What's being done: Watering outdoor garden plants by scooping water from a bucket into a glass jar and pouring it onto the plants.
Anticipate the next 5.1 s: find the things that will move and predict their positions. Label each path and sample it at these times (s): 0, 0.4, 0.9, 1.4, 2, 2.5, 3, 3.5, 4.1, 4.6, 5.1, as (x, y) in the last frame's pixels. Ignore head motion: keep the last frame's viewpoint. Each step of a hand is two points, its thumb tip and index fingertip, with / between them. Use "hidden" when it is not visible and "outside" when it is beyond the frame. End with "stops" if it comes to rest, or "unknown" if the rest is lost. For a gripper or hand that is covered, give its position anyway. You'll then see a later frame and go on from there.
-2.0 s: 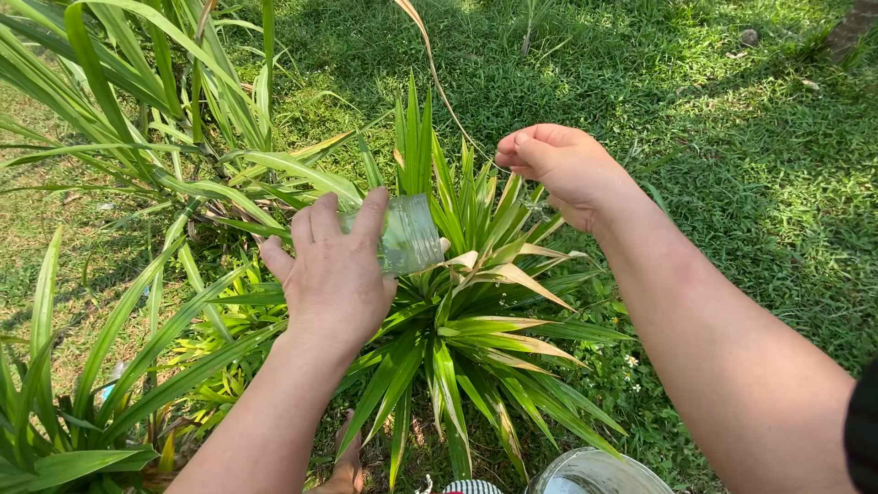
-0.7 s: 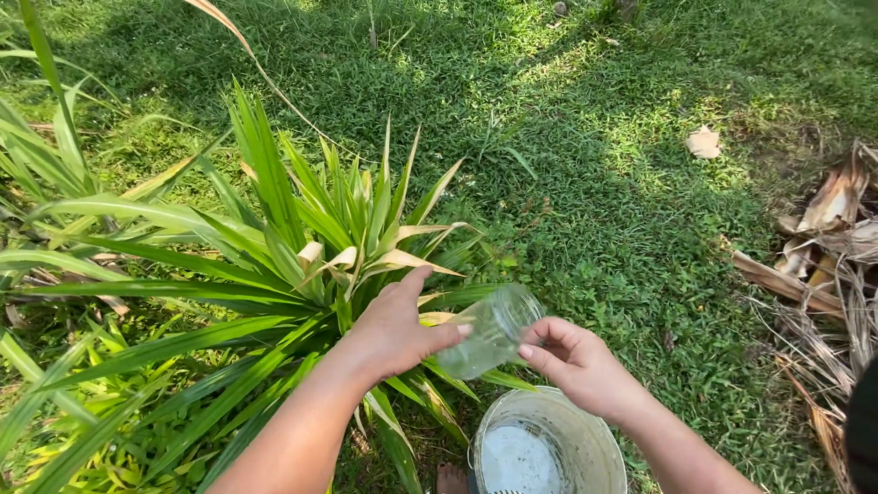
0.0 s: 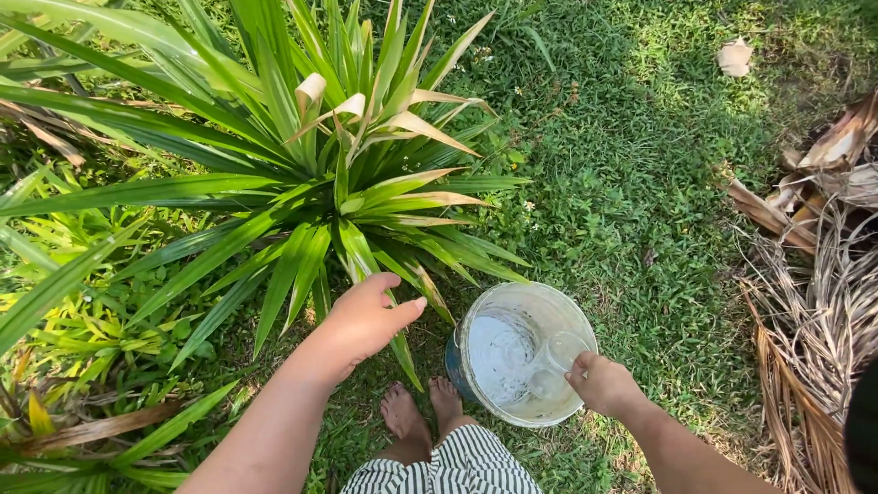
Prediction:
clear glass jar: (556, 364) (545, 347) (518, 343) (510, 355) (556, 301) (517, 168) (268, 165) (31, 183) outside outside outside
left hand: (421, 305)/(397, 280) (408, 331)/(386, 324) (422, 339)/(409, 336) (414, 339)/(406, 336) (445, 325)/(425, 313) (512, 274)/(454, 143) (334, 222)/(186, 122) (134, 246)/outside (73, 264)/outside (68, 269)/outside (49, 278)/outside
right hand: (567, 376)/(577, 377) (546, 351)/(556, 347) (514, 343)/(522, 341) (501, 346)/(507, 342) (561, 320)/(569, 316) (542, 213)/(550, 187) (383, 74)/(366, 84) (129, 107)/(151, 138) outside (148, 107)/(163, 136) outside

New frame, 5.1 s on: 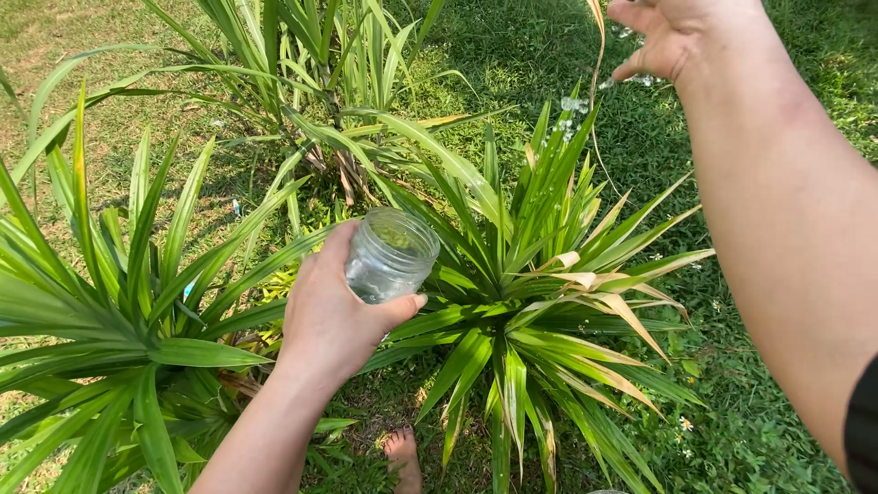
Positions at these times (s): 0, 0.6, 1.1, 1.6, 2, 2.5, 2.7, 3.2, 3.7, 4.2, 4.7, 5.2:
clear glass jar: (388, 257) (422, 294) (343, 279) (399, 286) (421, 296) (423, 299) (453, 308) (464, 324) (468, 322) (506, 357) (465, 336) (468, 342)
left hand: (417, 307)/(354, 217) (414, 331)/(406, 252) (377, 323)/(304, 240) (410, 334)/(369, 240) (423, 343)/(400, 248) (439, 349)/(399, 250) (450, 358)/(433, 256) (473, 376)/(444, 273) (485, 374)/(441, 268) (489, 394)/(506, 303) (479, 387)/(439, 284) (457, 383)/(455, 290)
right hand: outside (469, 274)/(460, 290) (431, 129)/(419, 144) (496, 226)/(487, 243) (471, 255)/(473, 277) (674, 210)/(667, 214) (592, 271)/(580, 286) (534, 276)/(535, 304) (745, 208)/(730, 211) (547, 329)/(538, 352) (597, 184)/(578, 195) (530, 304)/(519, 320)

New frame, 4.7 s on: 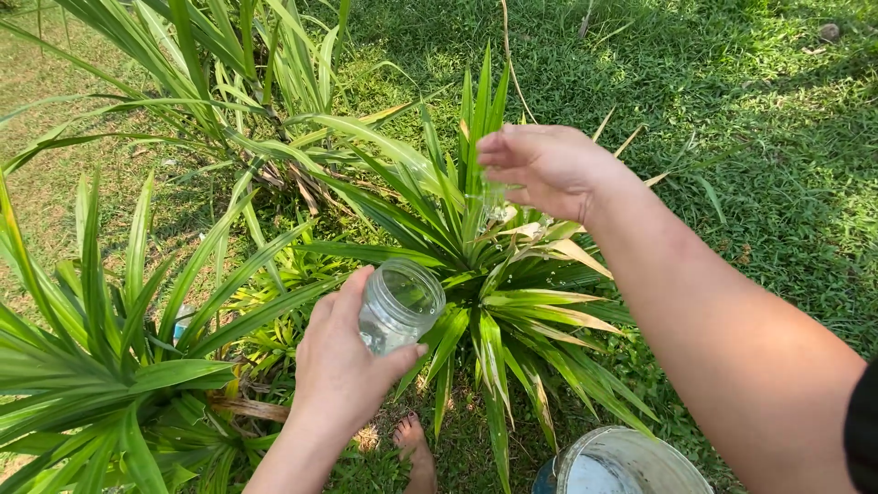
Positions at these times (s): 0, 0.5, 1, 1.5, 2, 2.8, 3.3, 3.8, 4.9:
clear glass jar: (398, 307) (403, 312) (351, 302) (344, 304) (331, 309) (300, 313) (316, 300) (305, 306) (316, 309)
left hand: (420, 351)/(365, 264) (401, 353)/(380, 266) (383, 344)/(321, 265) (368, 347)/(315, 265) (331, 346)/(302, 270) (319, 356)/(259, 277) (332, 343)/(275, 264) (331, 347)/(260, 271) (341, 353)/(271, 273)
right hand: (503, 140)/(490, 154) (479, 270)/(469, 287) (420, 207)/(426, 229) (460, 163)/(453, 184) (376, 277)/(372, 296) (400, 195)/(394, 213) (368, 261)/(371, 280) (448, 95)/(438, 105) outside

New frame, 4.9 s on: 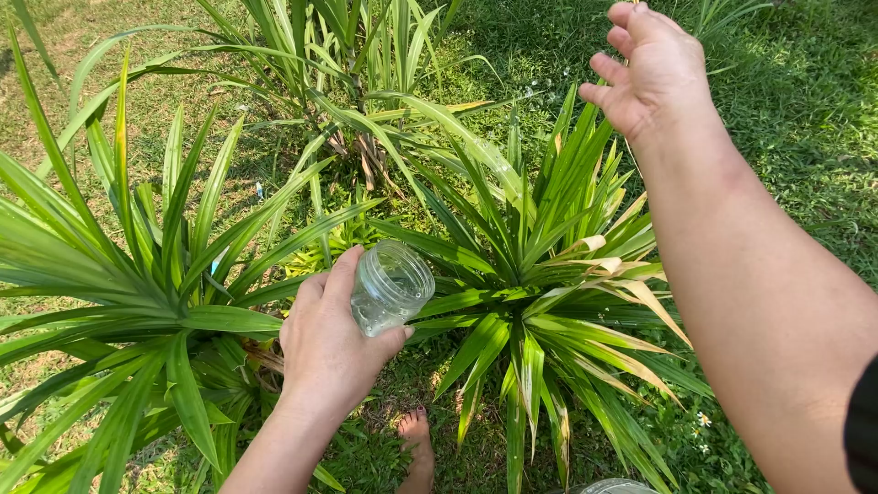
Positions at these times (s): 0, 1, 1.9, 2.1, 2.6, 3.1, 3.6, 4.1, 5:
clear glass jar: (388, 288) (406, 281) (450, 300) (440, 288) (445, 294) (476, 314) (460, 294) (476, 305) (481, 315)
left hand: (404, 337)/(352, 243) (416, 331)/(374, 234) (435, 339)/(447, 249) (445, 341)/(415, 240) (447, 344)/(421, 242) (450, 342)/(494, 264) (453, 341)/(446, 243) (462, 346)/(472, 252) (470, 359)/(472, 261)
right hand: (616, 2)/(599, 7) (518, 131)/(507, 150) (498, 274)/(495, 294) (530, 181)/(522, 202) (695, 136)/(692, 136) (510, 300)/(497, 315) (596, 196)/(583, 214) (636, 262)/(625, 269) (691, 181)/(678, 188)

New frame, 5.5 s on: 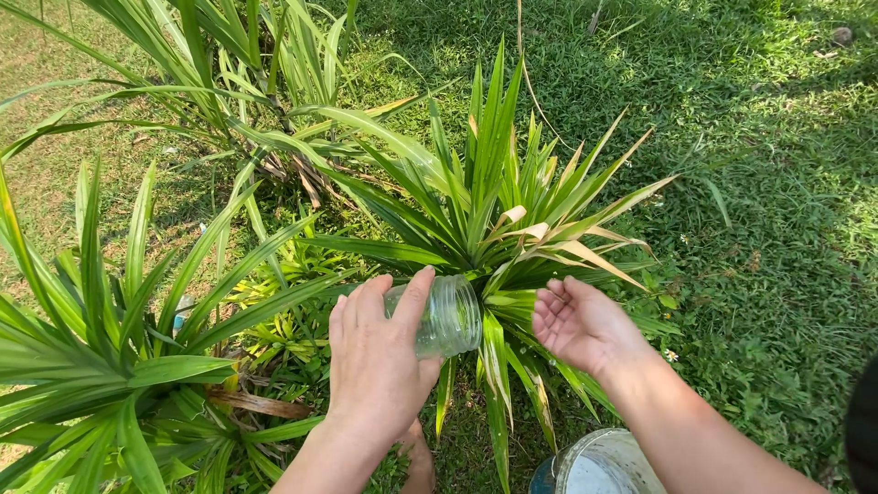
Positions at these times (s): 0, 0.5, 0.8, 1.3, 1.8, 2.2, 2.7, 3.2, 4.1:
clear glass jar: (435, 316) (443, 304) (408, 285) (408, 297) (445, 318) (497, 355) (638, 431) outside (615, 491)
left hand: (427, 358)/(428, 264) (426, 326)/(464, 262) (402, 328)/(401, 237) (400, 341)/(395, 249) (457, 367)/(413, 268) (521, 407)/(460, 303) (641, 488)/(603, 349) (577, 462)/(559, 420) outside
right hand: (569, 275)/(555, 285) (463, 289)/(455, 298) (479, 174)/(480, 200) (595, 184)/(583, 185) (493, 344)/(480, 352) (560, 402)/(551, 335) (664, 477)/(661, 457) outside (626, 474)/(630, 480)

